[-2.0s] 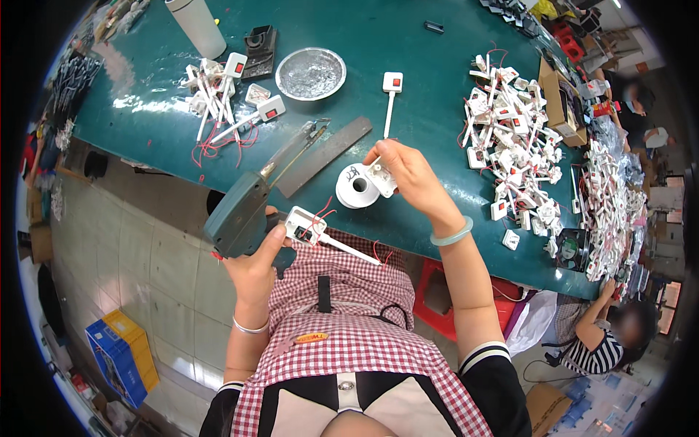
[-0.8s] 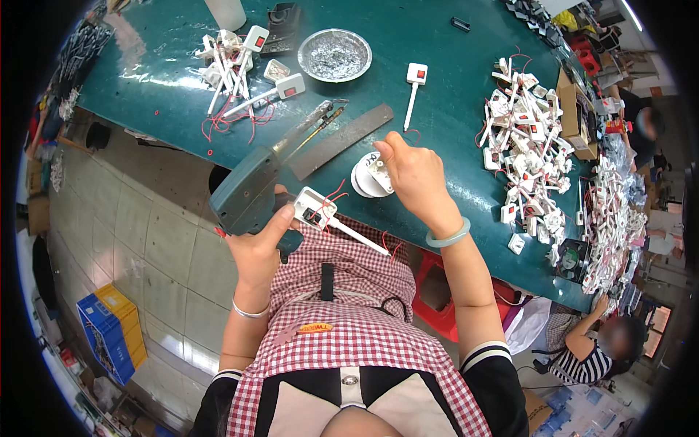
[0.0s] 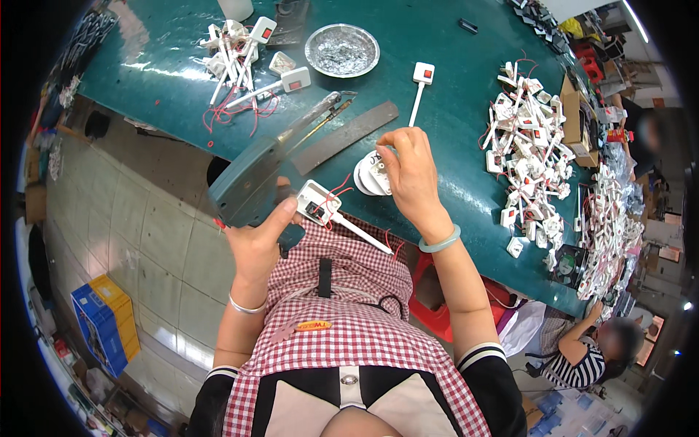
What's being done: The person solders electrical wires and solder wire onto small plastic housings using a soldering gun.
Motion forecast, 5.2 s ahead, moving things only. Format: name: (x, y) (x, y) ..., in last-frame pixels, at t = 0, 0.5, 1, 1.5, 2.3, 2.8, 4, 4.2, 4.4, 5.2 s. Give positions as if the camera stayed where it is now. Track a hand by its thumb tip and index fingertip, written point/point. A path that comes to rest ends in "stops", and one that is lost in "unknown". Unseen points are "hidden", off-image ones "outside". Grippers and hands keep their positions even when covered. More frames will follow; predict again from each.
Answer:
dark green soldering gun: (253, 177) (325, 162) (341, 171) (354, 172) (328, 158) (338, 158) (300, 219) (301, 234) (310, 236) (292, 233)
white switch housing with stem and red wires: (327, 209) (382, 193) (411, 201) (385, 222) (386, 210) (378, 219) (399, 206) (400, 207) (406, 202) (413, 193)
left hand: (291, 201)/(272, 172) (356, 189)/(341, 163) (370, 196)/(356, 173) (377, 204)/(371, 182) (359, 191)/(349, 163) (366, 191)/(360, 167) (319, 242)/(310, 228) (315, 255)/(308, 240) (318, 258)/(311, 240) (306, 257)/(299, 243)
right hand: (379, 149)/(386, 141) (408, 187)/(400, 179) (429, 184)/(430, 179) (389, 209)/(389, 202) (405, 196)/(401, 186) (386, 211)/(384, 202) (398, 186)/(400, 178) (396, 184)/(398, 179) (394, 180)/(398, 180) (431, 164)/(430, 157)

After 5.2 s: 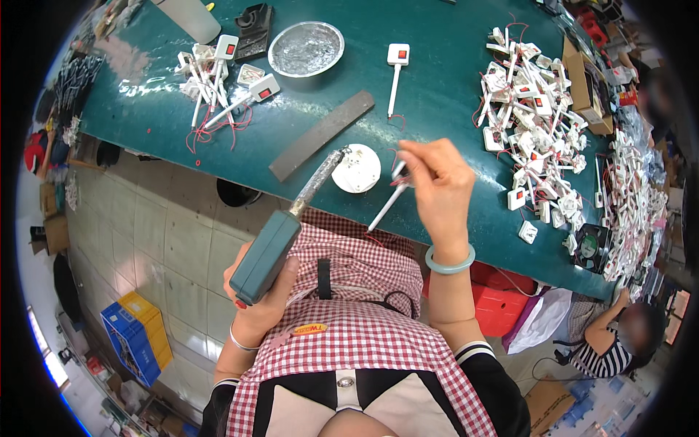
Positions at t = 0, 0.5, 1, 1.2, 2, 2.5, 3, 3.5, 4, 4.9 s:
dark green soldering gun: (275, 240) (280, 239) (176, 270) (243, 166) (288, 239) (289, 236) (290, 233) (267, 236) (304, 182) (331, 159)
white switch housing with stem and red wires: (396, 186) (389, 207) (395, 187) (386, 190) stops
left hand: (291, 262)/(282, 249) (295, 261)/(286, 245) (213, 232)/(186, 215) (265, 187)/(251, 167) (289, 258)/(285, 238) (285, 254)/(282, 237) (283, 254)/(278, 238) (277, 252)/(271, 239) (325, 203)/(315, 192) (345, 185)/(333, 172)
right hand: (412, 151)/(411, 144) (388, 188)/(390, 185) (374, 169)/(379, 169) (369, 173)/(375, 173) (375, 179)/(378, 177) (377, 176)/(379, 175) stops

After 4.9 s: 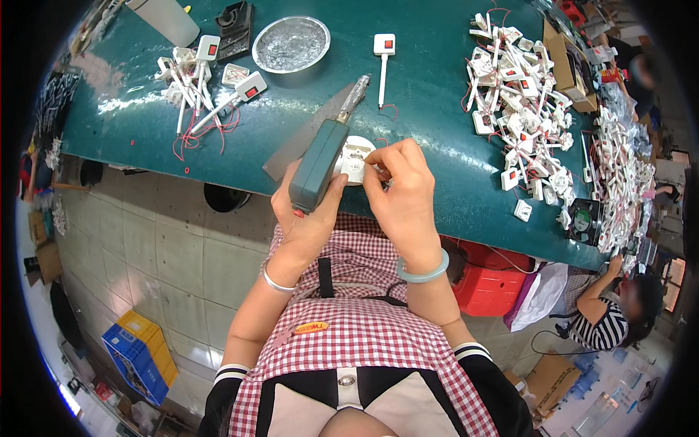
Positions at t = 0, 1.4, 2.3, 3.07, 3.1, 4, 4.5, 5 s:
dark green soldering gun: (324, 154) (324, 152) (284, 240) (286, 242) (286, 242) (292, 239) (289, 239) (287, 234)
left hand: (341, 180)/(327, 167) (340, 177)/(328, 167) (300, 260)/(289, 247) (302, 261)/(288, 251) (301, 261)/(288, 251) (305, 261)/(291, 255) (302, 259)/(290, 251) (294, 257)/(278, 254)
right hand: (371, 170)/(372, 163) (369, 163)/(367, 161) (358, 160)/(362, 156) unknown

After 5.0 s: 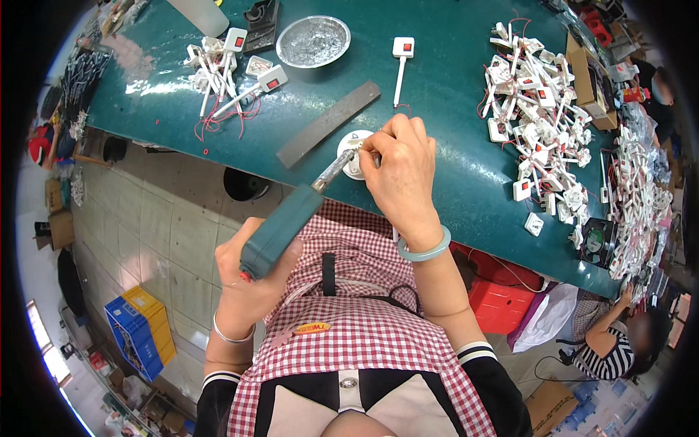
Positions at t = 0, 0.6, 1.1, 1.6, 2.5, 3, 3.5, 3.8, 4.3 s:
dark green soldering gun: (291, 217) (234, 125) (263, 182) (265, 208) (276, 208) (236, 96) (272, 51) (247, 103) (257, 208)
left hand: (295, 241)/(280, 236) (259, 149)/(247, 135) (286, 204)/(273, 183) (288, 236)/(276, 215) (293, 238)/(282, 228) (261, 120)/(253, 112) (277, 79)/(263, 89) (270, 132)/(261, 121) (282, 233)/(267, 212)

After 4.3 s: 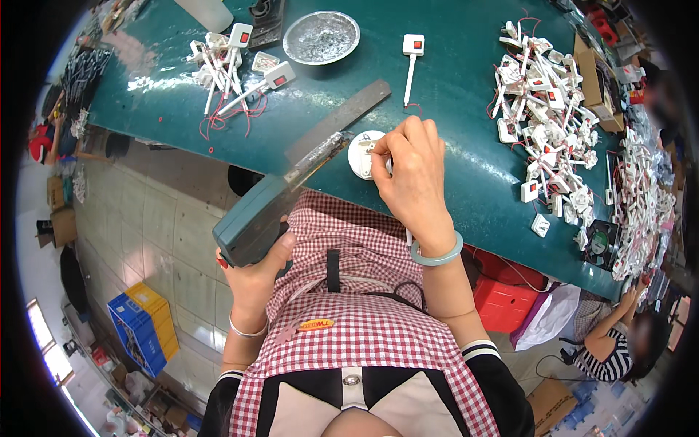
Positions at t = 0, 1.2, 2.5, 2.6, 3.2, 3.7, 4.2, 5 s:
dark green soldering gun: (264, 209) (223, 215) (199, 215) (203, 215) (217, 202) (219, 206) (219, 213) (222, 215)
small white plug cover plate: (368, 156) (401, 122) hidden hidden hidden hidden hidden hidden
white switch housing with stem and attached plug cover: hidden hidden hidden (511, 75) (527, 94) (530, 81) (465, 178) (397, 177)
left hand: (291, 234)/(275, 212) (257, 227)/(239, 208) (228, 217)/(217, 203) (234, 218)/(221, 203) (250, 211)/(235, 194) (250, 215)/(233, 198) (252, 222)/(236, 206) (255, 224)/(240, 207)
right hand: (380, 156)/(384, 153) (396, 153)/(411, 116) (500, 82)/(513, 72) (496, 76)/(513, 65) (553, 105)/(534, 83) (566, 72)/(557, 61) (457, 126)/(449, 120) (377, 128)/(374, 129)

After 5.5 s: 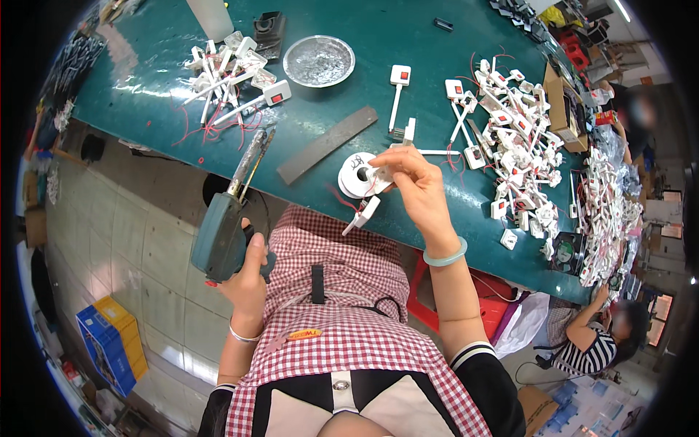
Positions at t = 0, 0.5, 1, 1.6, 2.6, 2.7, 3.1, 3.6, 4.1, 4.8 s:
dark green soldering gun: (224, 225) (231, 224) (231, 224) (242, 209) (285, 159) (296, 152) (311, 153) (328, 171) (333, 169) (325, 159)
white switch housing with stem and attached plug cover: (368, 206) (352, 202) (338, 176) (336, 170) (369, 174) (368, 175) (363, 181) (371, 184) (375, 197) (385, 189)
left hand: (257, 237)/(243, 220) (264, 236)/(250, 219) (263, 235)/(249, 219) (272, 222)/(259, 207) (314, 181)/(299, 162) (328, 177)/(311, 158) (340, 185)/(326, 158) (352, 201)/(338, 174) (358, 202)/(345, 176) (352, 187)/(338, 172)
right hand: (393, 169)/(374, 158) (377, 177)/(376, 167) (378, 166)/(381, 164) (374, 168)/(381, 171) (354, 232)/(349, 219) (357, 233)/(352, 220) (359, 238)/(352, 227) (406, 233)/(400, 224) (413, 212)/(417, 192) (396, 176)/(393, 164)

